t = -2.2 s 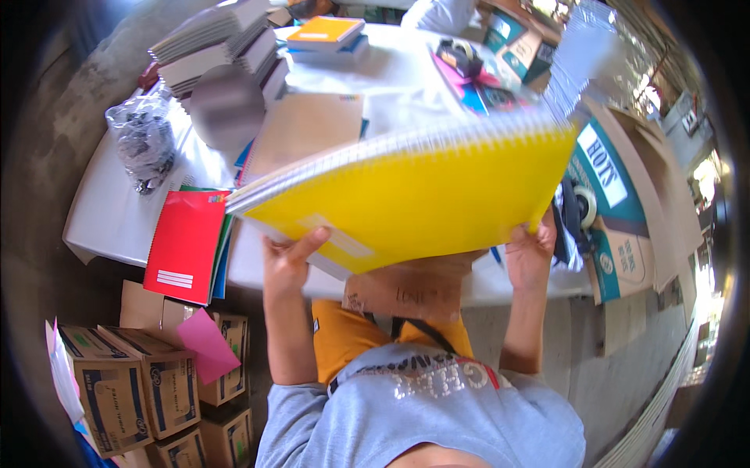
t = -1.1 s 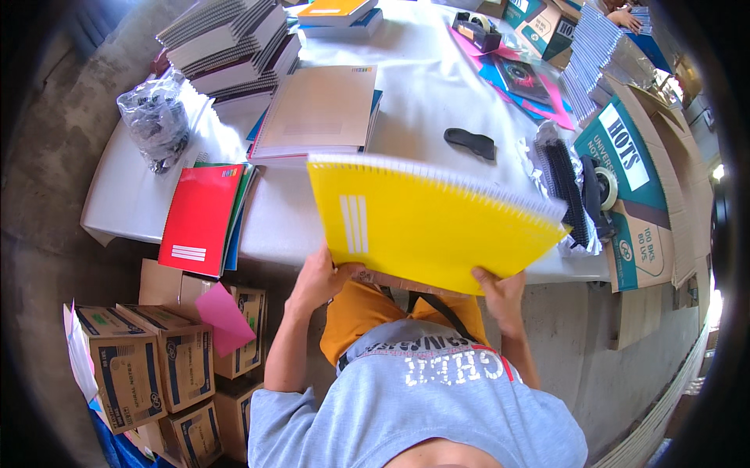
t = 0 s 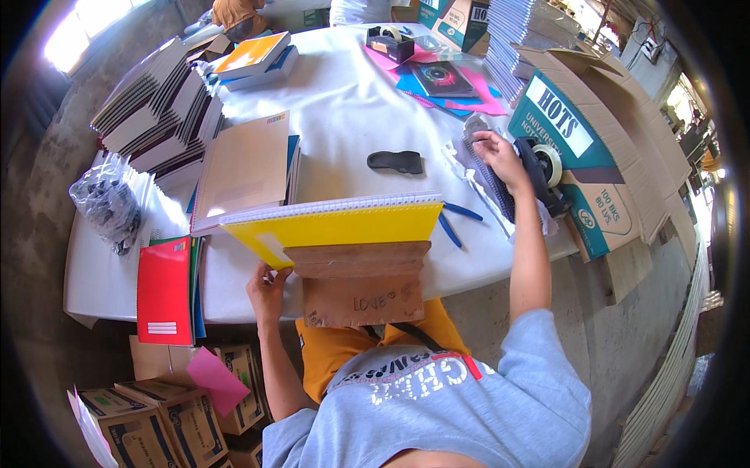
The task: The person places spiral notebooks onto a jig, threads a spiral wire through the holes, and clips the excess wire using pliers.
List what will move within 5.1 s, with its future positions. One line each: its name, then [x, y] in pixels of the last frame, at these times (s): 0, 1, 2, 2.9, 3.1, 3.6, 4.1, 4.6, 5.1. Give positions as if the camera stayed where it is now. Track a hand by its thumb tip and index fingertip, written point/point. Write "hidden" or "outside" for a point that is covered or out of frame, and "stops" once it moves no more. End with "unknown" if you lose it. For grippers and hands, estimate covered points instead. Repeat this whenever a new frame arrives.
yellow notebook: [337, 229] [328, 233] [331, 226] [328, 228] [328, 227] [326, 223] [313, 236] [322, 236] [325, 232]
black spiral wire: hidden [467, 191] [467, 205] [459, 215] [479, 216] [462, 213] [483, 257] [494, 229] [498, 227]
black rubber pad: [395, 161] [395, 161] [395, 161] [395, 161] [395, 161] [395, 161] [387, 163] [446, 194] [431, 191]
left hand: [287, 271]/[274, 262] [437, 221]/[405, 208] [439, 222]/[400, 194] [431, 227]/[409, 210] [433, 223]/[406, 209] [430, 224]/[406, 213] [431, 251]/[410, 233] [427, 227]/[378, 216] [421, 225]/[374, 219]
right hand: [472, 158]/[473, 141] [457, 199]/[450, 187] [461, 210]/[443, 203] [458, 222]/[447, 216] [462, 218]/[453, 195] [459, 208]/[439, 205] [403, 183]/[383, 158] [438, 194]/[433, 199] [427, 186]/[417, 186]

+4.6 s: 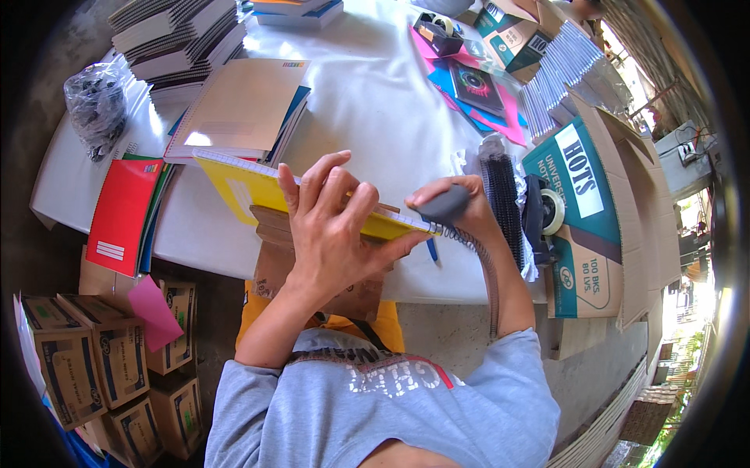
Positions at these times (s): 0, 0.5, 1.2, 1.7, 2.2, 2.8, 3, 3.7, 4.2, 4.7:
yellow notebook: [299, 205] [303, 202] [301, 213] [330, 208] [309, 206] [320, 203] [313, 208] [310, 205] [311, 207] [301, 213]
black spiral wire: [483, 260] [488, 260] [450, 263] [443, 272] [425, 253] [448, 223] [429, 216] [400, 214] [373, 219] [352, 205]
black rubber pad: [445, 205] [432, 197] [408, 187] [352, 200] [384, 196] [470, 198] [457, 169] [416, 209] [346, 191] [335, 180]
left hand: [415, 233]/[367, 204] [409, 229]/[361, 206] [388, 238]/[350, 214] [376, 225]/[321, 151] [339, 207]/[292, 164] [348, 206]/[292, 162] [338, 211]/[282, 172] [334, 211]/[279, 177] [314, 196]/[256, 167] [297, 196]/[220, 147]
right hand: [438, 202]/[431, 205] [430, 190]/[419, 186] [418, 200]/[405, 184] [387, 206]/[380, 194] [393, 198]/[385, 185] [394, 177]/[380, 173] [380, 166]/[366, 157] [358, 178]/[345, 171] [344, 164]/[323, 157] [318, 160]/[291, 155]

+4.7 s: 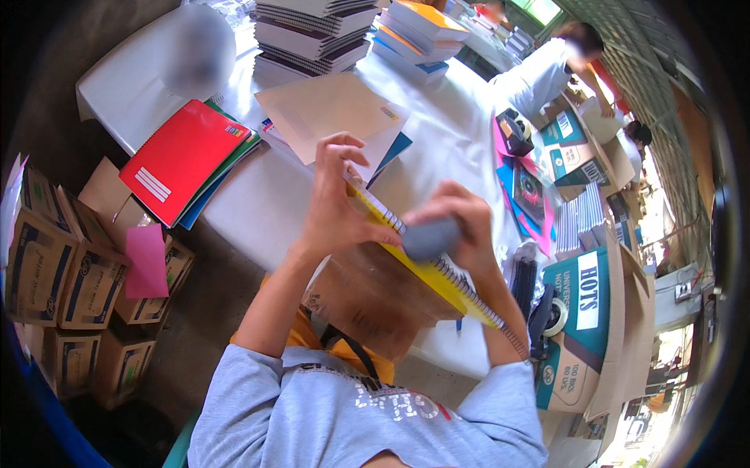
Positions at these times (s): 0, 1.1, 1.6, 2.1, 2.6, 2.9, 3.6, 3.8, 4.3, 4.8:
yellow notebook: [410, 257] [413, 251] [482, 167] [409, 258] [408, 256] [408, 256] [258, 95] [51, 192] [113, 189] [185, 144]
black spiral wire: [443, 267] [438, 246] [540, 124] [464, 307] [463, 308] [461, 308] hidden [69, 156] [127, 240] [152, 118]
black rubber pad: [430, 239] [383, 177] [456, 217] stops
blue-handled pliers: [459, 322] [459, 322] [464, 295] [472, 381] [447, 377] [436, 387] [462, 336] [466, 327] stops
left hand: [408, 242]/[362, 166] [386, 221]/[347, 167] [365, 130]/[364, 103] [409, 332]/[433, 325] [413, 338]/[432, 321] [412, 336]/[430, 321] [80, 200]/[91, 185] [55, 221]/[59, 207] [96, 232]/[103, 214] [131, 148]/[121, 146]
right hand: [426, 218]/[415, 205] [404, 183]/[397, 175] [442, 304]/[472, 281] [452, 374]/[475, 353] [417, 386]/[437, 362] [414, 392]/[432, 362] [466, 300]/[481, 282] [453, 192]/[463, 150] [242, 74]/[224, 59] [371, 117]/[339, 119]

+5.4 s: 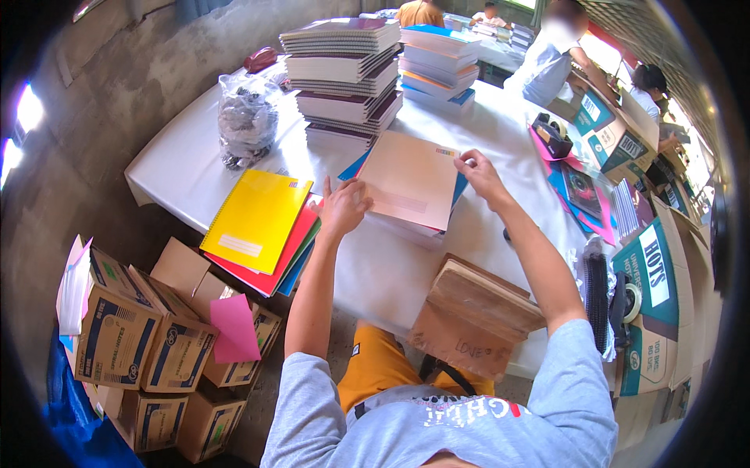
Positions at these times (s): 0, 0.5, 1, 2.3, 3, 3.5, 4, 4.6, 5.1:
beige notebook: [407, 179] [433, 161] [474, 236] [505, 199] [453, 267] [474, 260] [470, 268] stops
black spiral wire: hidden hidden hidden hidden hidden hidden [602, 275] [595, 286] [592, 291]
left hand: [373, 201]/[362, 184] [392, 188]/[357, 165] [385, 255]/[368, 222] [435, 253]/[431, 232] [402, 281]/[395, 258] [552, 304]/[540, 260] [565, 301]/[550, 266] [557, 302]/[551, 273] [558, 305]/[548, 275]
right hand: [447, 174]/[445, 171] [466, 165]/[472, 157] [559, 309]/[586, 274] [561, 279]/[573, 264] [587, 287]/[592, 275] [583, 291]/[598, 273] [607, 271]/[604, 260] [587, 292]/[589, 278] [577, 298]/[579, 285]

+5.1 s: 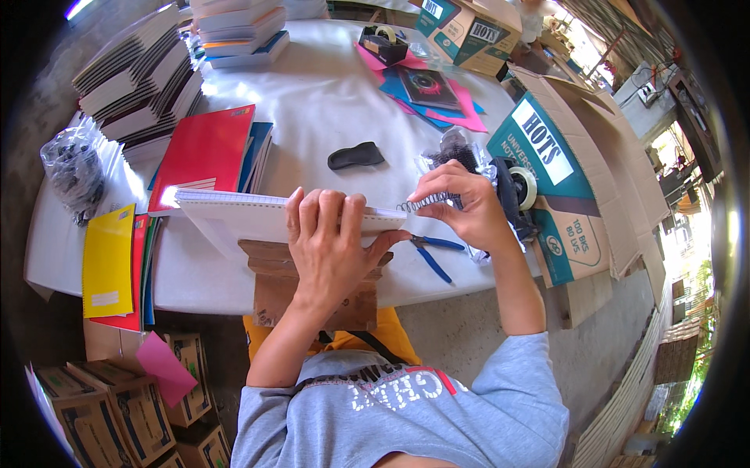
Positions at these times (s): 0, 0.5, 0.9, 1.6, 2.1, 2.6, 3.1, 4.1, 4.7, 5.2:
beige notebook: [284, 222] [280, 227] [279, 242] [274, 233] [282, 226] [272, 231] [275, 234] [275, 232] [285, 222] [280, 220]
black spiral wire: [436, 199] [428, 202] [412, 239] [437, 249] [444, 228] [456, 265] [461, 285] [455, 270] [449, 266] [423, 240]
black rubber pad: [355, 156] [355, 156] [355, 156] [355, 156] [355, 156] [351, 160] [447, 252] [425, 244] [372, 209] [385, 191]
left hand: [397, 230]/[357, 203] [391, 233]/[365, 214] [377, 255]/[369, 242] [375, 252]/[381, 229] [373, 230]/[343, 203] [379, 246]/[338, 233] [390, 250]/[336, 234] [388, 250]/[330, 238] [378, 247]/[331, 229] [380, 243]/[315, 179]
right hand: [419, 213]/[412, 198] [413, 222]/[398, 207] [415, 240]/[399, 231] [434, 252]/[417, 248] [415, 233]/[419, 201] [371, 173]/[348, 161] [430, 214]/[411, 217] [413, 221]/[404, 214] [387, 214]/[382, 209] [382, 197]/[370, 189]

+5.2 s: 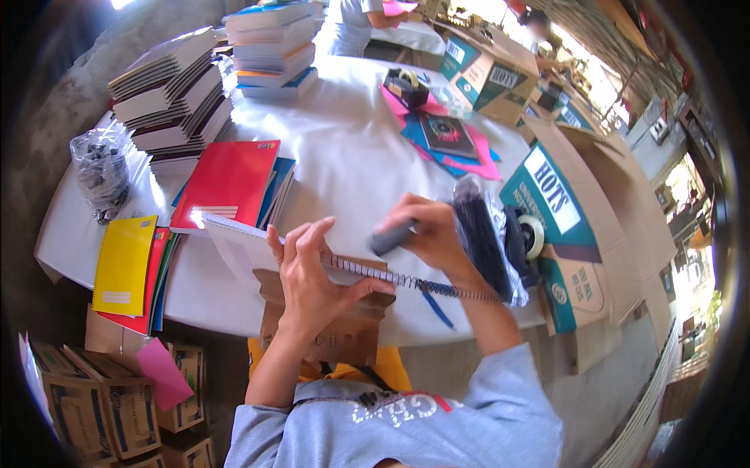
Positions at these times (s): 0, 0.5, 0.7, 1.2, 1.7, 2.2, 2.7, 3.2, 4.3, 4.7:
beige notebook: [293, 255] [308, 260] [307, 261] [291, 266] [297, 264] [297, 263] [298, 266] [303, 263] [307, 259] [267, 245]
black spiral wire: [424, 285] [396, 265] [395, 268] [374, 270] [349, 264] [356, 273] [350, 260] [330, 252] [324, 244] [317, 251]
black rubber pad: [393, 238] [414, 253] [386, 237] [359, 278] [352, 259] [308, 281] [285, 238] [258, 211] [348, 190] hidden
left hand: [384, 285]/[328, 221] [329, 263]/[272, 236] [330, 265]/[276, 236] [332, 265]/[276, 239] [317, 268]/[265, 242] [314, 261]/[265, 238] [306, 257]/[252, 233] [278, 252]/[218, 221] [202, 226]/[212, 217] [225, 335]/[204, 305]
right hand: [389, 242]/[378, 234] [373, 239]/[364, 230] [366, 243]/[353, 236] [353, 248]/[338, 240] [347, 227]/[343, 231] [323, 230]/[315, 227] [312, 227]/[293, 225] [277, 223]/[261, 214] [372, 225]/[372, 188] [417, 303]/[436, 273]

